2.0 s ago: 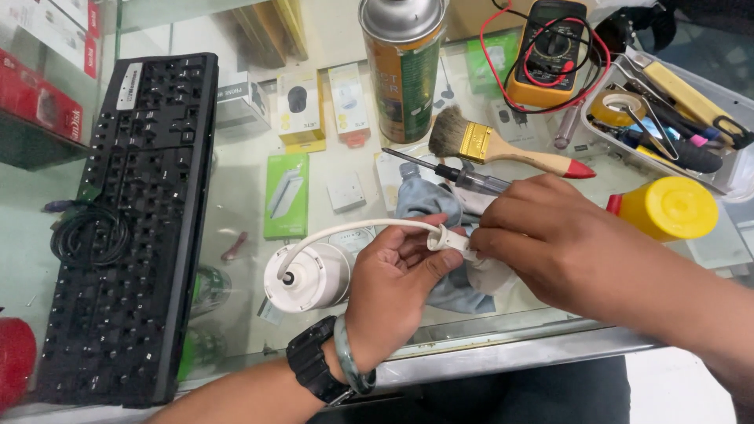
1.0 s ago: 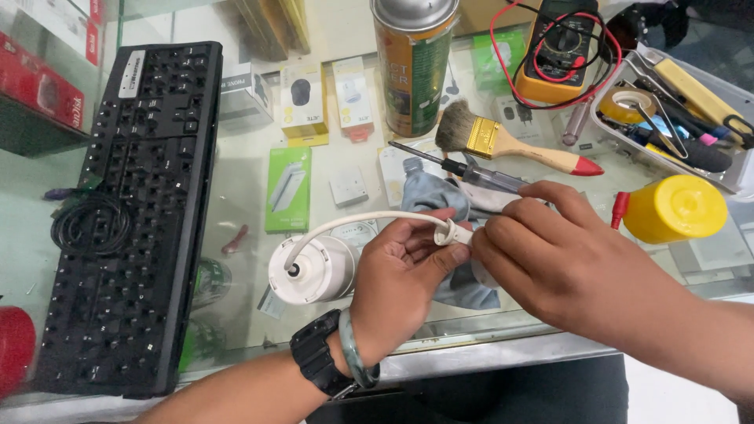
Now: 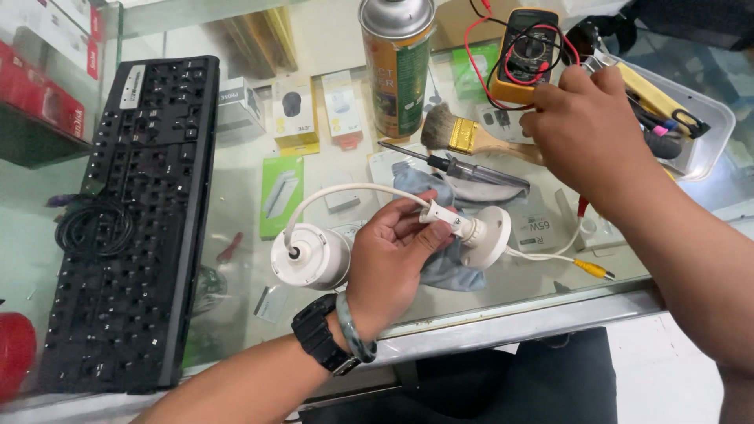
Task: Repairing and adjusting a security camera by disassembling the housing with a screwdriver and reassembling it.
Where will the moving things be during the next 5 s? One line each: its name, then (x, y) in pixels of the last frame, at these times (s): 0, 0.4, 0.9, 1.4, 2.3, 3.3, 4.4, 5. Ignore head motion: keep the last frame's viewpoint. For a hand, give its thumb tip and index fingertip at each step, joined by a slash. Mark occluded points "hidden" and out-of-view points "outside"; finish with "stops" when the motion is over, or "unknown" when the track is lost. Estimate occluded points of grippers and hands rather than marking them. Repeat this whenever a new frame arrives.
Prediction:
white security camera with mount and cable: (462, 226) (460, 226) (460, 228) (459, 227) (459, 227) (453, 207) (464, 226) (462, 218)
clear-handled screwdriver with red collar: (552, 107) (556, 106) (546, 150) (531, 164) (521, 181) hidden hidden (509, 174)
left hand: (445, 226)/(437, 199) (445, 225)/(437, 198) (446, 225)/(439, 200) (448, 226)/(439, 200) (449, 226)/(439, 204) (438, 203)/(427, 176) (444, 220)/(439, 203) (453, 216)/(446, 184)
right hand: (559, 130)/(549, 138) (587, 86)/(585, 66) (581, 131)/(586, 86) (561, 156)/(559, 114) (562, 160)/(532, 144) unknown

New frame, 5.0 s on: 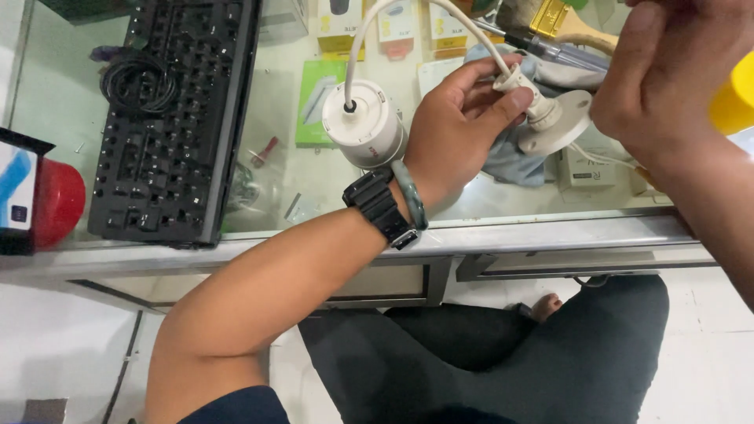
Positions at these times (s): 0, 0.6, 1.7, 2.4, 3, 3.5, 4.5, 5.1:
clear-handled screwdriver with red collar: (613, 41) (605, 54) (280, 67) (586, 55) (590, 85) (568, 107) (568, 109) (586, 81)
left hand: (526, 97)/(520, 62) (521, 99)/(518, 67) (517, 104)/(520, 88) (521, 111)/(520, 76) (531, 120)/(522, 86) (533, 120)/(518, 100) (534, 117)/(512, 102) (536, 120)/(513, 105)
right hand: (651, 5)/(656, 13) (577, 43)/(571, 39) (296, 46)/(297, 59) (538, 56)/(528, 61) (544, 85)/(535, 83) (550, 93)/(536, 90) (553, 96)/(535, 86) (560, 81)/(537, 85)

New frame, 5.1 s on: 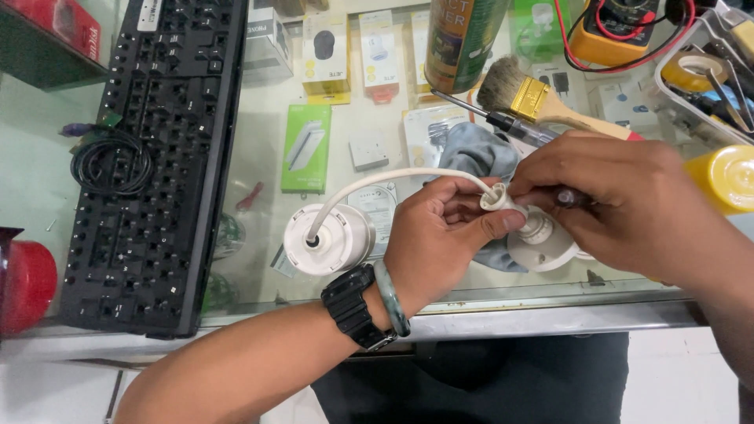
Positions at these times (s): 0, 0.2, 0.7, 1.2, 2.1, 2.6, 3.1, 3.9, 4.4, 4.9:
clear-handled screwdriver with red collar: (567, 197) (565, 194) (570, 189) (567, 193) (567, 223) (577, 229) (568, 231) (672, 208) (656, 179) (638, 183)
left hand: (518, 221)/(495, 199) (518, 220)/(496, 199) (516, 220)/(494, 198) (518, 221)/(495, 201) (519, 229)/(506, 201) (513, 228)/(500, 196) (511, 227)/(497, 197) (504, 217)/(488, 182) stops
right hand: (541, 190)/(518, 196) (534, 189)/(519, 193) (522, 196)/(511, 191) (530, 195)/(527, 195) (557, 211)/(528, 206) (591, 213)/(537, 210) (576, 215)/(536, 209) (701, 191)/(687, 197) (666, 170)/(643, 161) (602, 181)/(612, 171)

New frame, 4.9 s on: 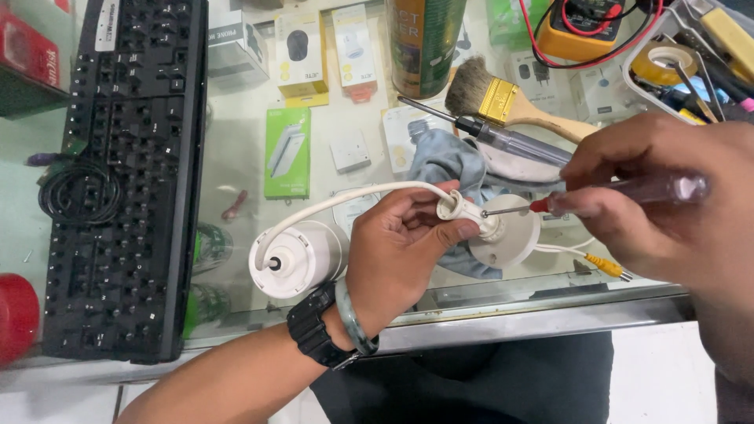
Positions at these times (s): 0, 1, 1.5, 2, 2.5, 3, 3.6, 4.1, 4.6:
white security camera with mount and cable: (477, 217) (471, 213) (465, 207) (463, 208) (460, 209) (458, 208) (457, 210) (454, 210) (445, 203)
clear-handled screwdriver with red collar: (595, 198) (564, 192) (566, 182) (572, 174) (557, 187) (561, 188) (557, 196) (559, 188) (539, 198)
left hand: (473, 228)/(459, 194) (468, 222)/(456, 187) (463, 214)/(449, 172) (463, 212)/(452, 172) (462, 211)/(448, 163) (464, 221)/(449, 155) (469, 223)/(451, 166) (465, 223)/(446, 162) (457, 217)/(438, 154)
right hand: (558, 198)/(572, 183) (571, 196)/(604, 144) (563, 213)/(585, 164) (563, 207)/(581, 159) (568, 197)/(578, 182) (562, 204)/(564, 179) (556, 230)/(555, 188) (535, 204)/(556, 205) (527, 210)/(541, 208)

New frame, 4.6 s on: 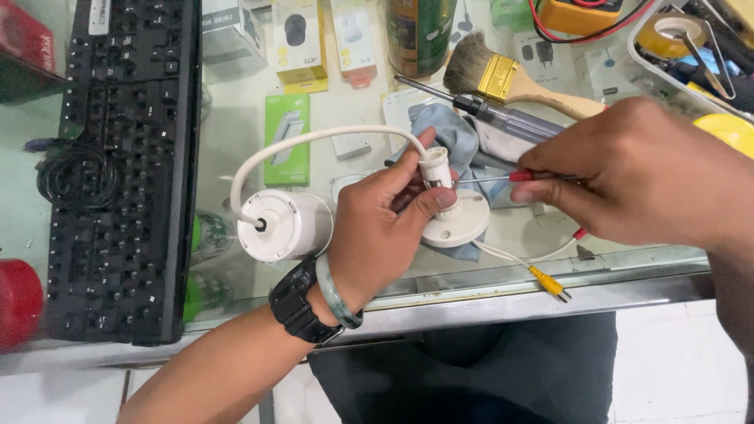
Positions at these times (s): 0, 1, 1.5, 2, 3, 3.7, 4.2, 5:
white security camera with mount and cable: (441, 183) (439, 181) (439, 183) (426, 165) (428, 167) (437, 169) (445, 181) (439, 181)
clear-handled screwdriver with red collar: (536, 175) (534, 184) (500, 187) (482, 168) (471, 175) (510, 172) (488, 191) (505, 170)
left hand: (452, 196)/(434, 133) (447, 191)/(425, 126) (448, 196)/(430, 137) (433, 174)/(416, 110) (433, 179)/(419, 118) (441, 181)/(426, 114) (455, 192)/(437, 120) (428, 188)/(422, 129)
right hand: (524, 188)/(539, 187) (513, 213)/(532, 177) (511, 198)/(532, 218) (481, 170)/(525, 171) (519, 153)/(518, 183) (478, 189)/(504, 171) (473, 203)/(503, 220) (439, 254)/(457, 176)

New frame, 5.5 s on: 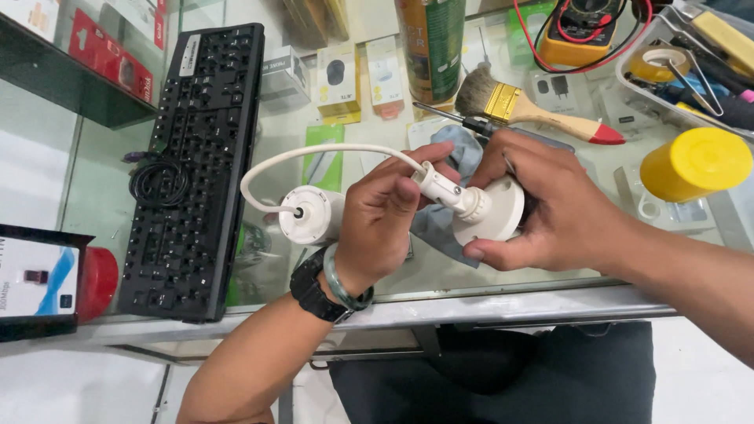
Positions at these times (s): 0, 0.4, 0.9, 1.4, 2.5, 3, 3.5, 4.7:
white security camera with mount and cable: (455, 197) (437, 195) (425, 189) (417, 186) (423, 197) (424, 202) (421, 182) (445, 173)
clear-handled screwdriver with red collar: (510, 167) (500, 164) (490, 160) (470, 182) (470, 192) (469, 192) (485, 226) (486, 212)
left hand: (404, 187)/(446, 171) (390, 174)/(431, 164) (403, 160)/(418, 169) (386, 148)/(433, 157) (413, 162)/(439, 176) (408, 157)/(440, 183) (393, 150)/(429, 144) (406, 161)/(421, 144)
right hand: (464, 255)/(475, 194) (461, 259)/(471, 180) (499, 182)/(478, 142) (486, 196)/(476, 178) (485, 188)/(521, 200) (475, 163)/(522, 212) (445, 247)/(447, 157) (451, 224)/(453, 163)

